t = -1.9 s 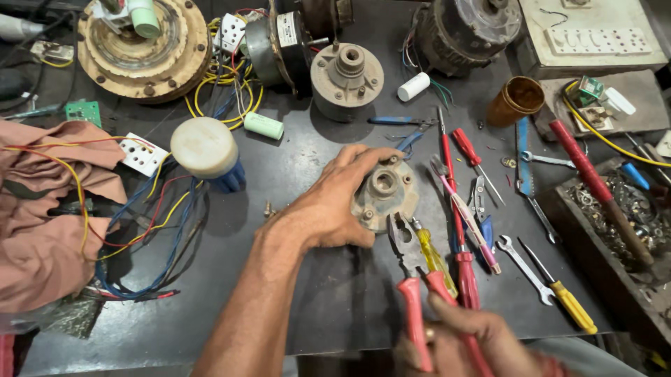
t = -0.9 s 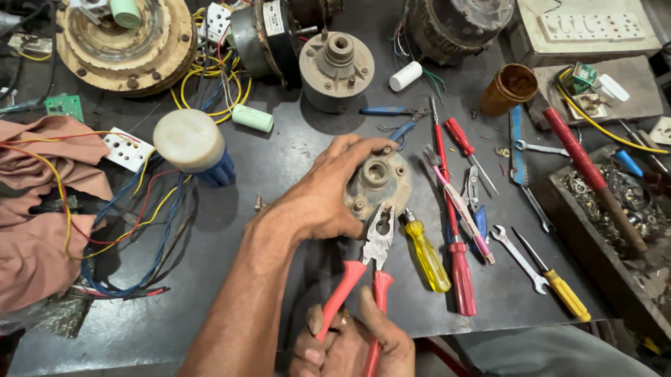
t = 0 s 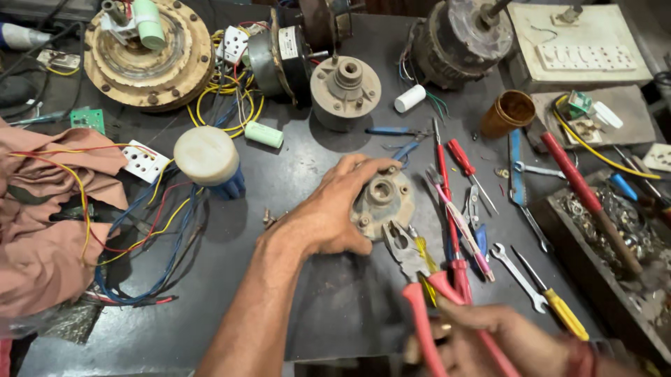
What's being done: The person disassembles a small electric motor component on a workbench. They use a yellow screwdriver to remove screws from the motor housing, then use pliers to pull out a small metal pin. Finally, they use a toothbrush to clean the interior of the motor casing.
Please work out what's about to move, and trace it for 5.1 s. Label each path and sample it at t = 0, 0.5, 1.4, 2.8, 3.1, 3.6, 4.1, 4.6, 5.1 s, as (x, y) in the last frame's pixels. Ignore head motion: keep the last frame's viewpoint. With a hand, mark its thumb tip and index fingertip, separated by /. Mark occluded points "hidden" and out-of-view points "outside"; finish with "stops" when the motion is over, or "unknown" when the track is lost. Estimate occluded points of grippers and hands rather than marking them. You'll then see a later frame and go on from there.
red-handled pliers: (428, 293) (368, 290) (394, 296) (518, 229) stops
translucent yellow screwdriver: (425, 254) (425, 254) (425, 254) (425, 254) (446, 248) (518, 156) (440, 162) (431, 169) (422, 173)
left hand: (362, 250)/(394, 165) (365, 244)/(393, 164) (360, 246)/(393, 165) (365, 249)/(391, 160) (368, 245)/(389, 153) (364, 242)/(381, 150) (365, 246)/(384, 155) stops
right hand: (437, 296)/(407, 307) (365, 305)/(322, 334) (399, 309)/(365, 308) (472, 272)/(498, 243) (454, 276)/(460, 244) (572, 139)/(589, 105) (440, 153)/(467, 99) (427, 169)/(455, 110) (414, 175)/(436, 122)

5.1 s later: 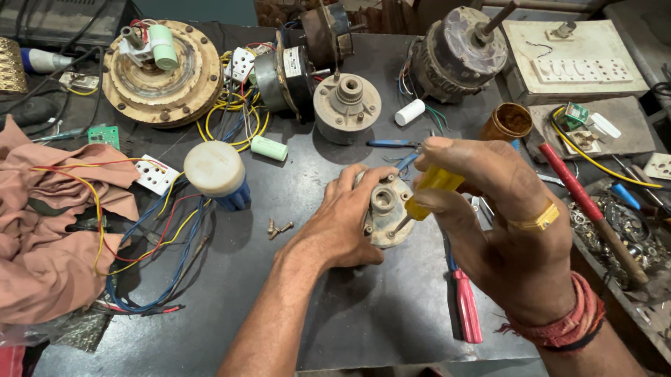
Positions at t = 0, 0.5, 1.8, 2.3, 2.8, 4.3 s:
translucent yellow screwdriver: (427, 196) (432, 192) (438, 191) (445, 186) (433, 195) (418, 190)
left hand: (376, 263)/(394, 171) (376, 264)/(394, 172) (400, 259)/(394, 170) (401, 260)/(395, 172) (401, 261)/(391, 167) (393, 256)/(391, 170)
right hand: (421, 194)/(441, 144) (432, 191)/(452, 137) (436, 175)/(457, 130) (465, 160)/(475, 120) (443, 178)/(453, 138) (453, 138)/(433, 183)

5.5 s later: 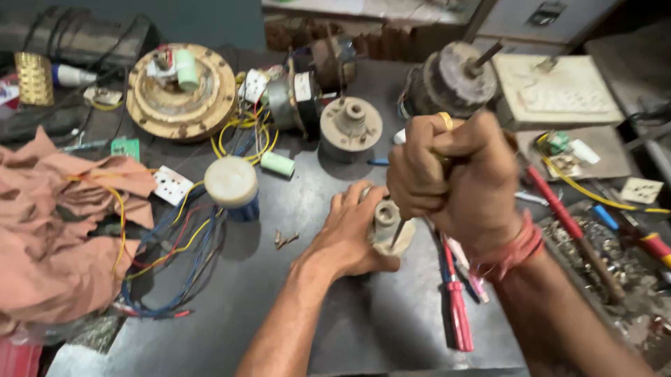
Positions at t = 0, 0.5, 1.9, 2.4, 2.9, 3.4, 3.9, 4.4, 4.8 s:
translucent yellow screwdriver: (413, 199) (431, 200) (423, 207) (420, 213) (420, 216) (419, 206) (444, 200) (430, 211) (418, 176)
small round metal motor housing: (389, 224) (388, 224) (385, 223) (381, 219) (377, 218) (374, 216) (382, 216) (377, 215) (377, 218)
left hand: (392, 269)/(389, 190) (390, 268)/(392, 187) (385, 267)/(378, 209) (391, 258)/(383, 236) (390, 261)/(382, 238) (386, 266)/(369, 234) (387, 255)/(375, 226) (384, 258)/(368, 226) (382, 259)/(368, 223)
right hand: (447, 139)/(438, 176) (482, 120)/(468, 154) (440, 200)/(436, 163) (438, 205)/(434, 167) (440, 191)/(442, 164) (461, 189)/(438, 165) (533, 126)/(492, 183) (526, 150)/(488, 185) (493, 135)/(465, 182)

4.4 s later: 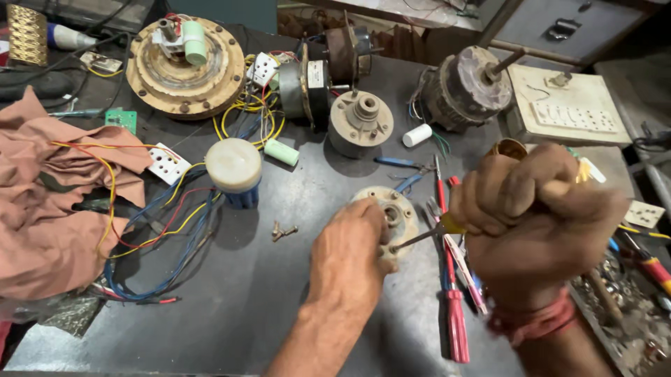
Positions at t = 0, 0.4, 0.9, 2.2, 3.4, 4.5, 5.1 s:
translucent yellow screwdriver: (455, 222) (446, 185) (445, 189) (453, 209) (462, 213) (496, 220) (475, 208)
small round metal motor housing: (390, 221) (390, 224) (389, 223) (394, 223) (395, 224) stops
left hand: (393, 266)/(381, 231) (391, 267)/(381, 228) (393, 267)/(383, 236) (398, 271)/(394, 234) (400, 269)/(401, 237) (410, 270)/(410, 237) (404, 269)/(406, 239)
right hand: (567, 168)/(521, 201) (531, 150)/(495, 196) (492, 144)/(459, 137) (488, 191)/(481, 166) (498, 189)/(502, 164) (494, 199)/(508, 164) (489, 199)/(491, 159)

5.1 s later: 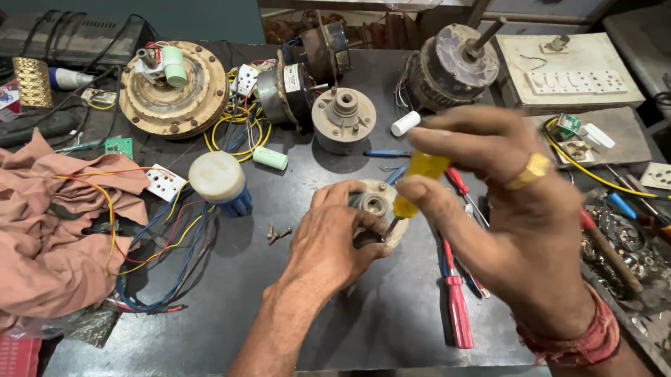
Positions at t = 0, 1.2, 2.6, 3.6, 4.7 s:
translucent yellow screwdriver: (413, 188) (418, 185) (428, 191) (421, 190) (417, 193)
right hand: (426, 179)/(421, 138) (440, 174)/(433, 134) (434, 182)/(435, 133) (451, 174)/(446, 137) (434, 185)/(425, 139)

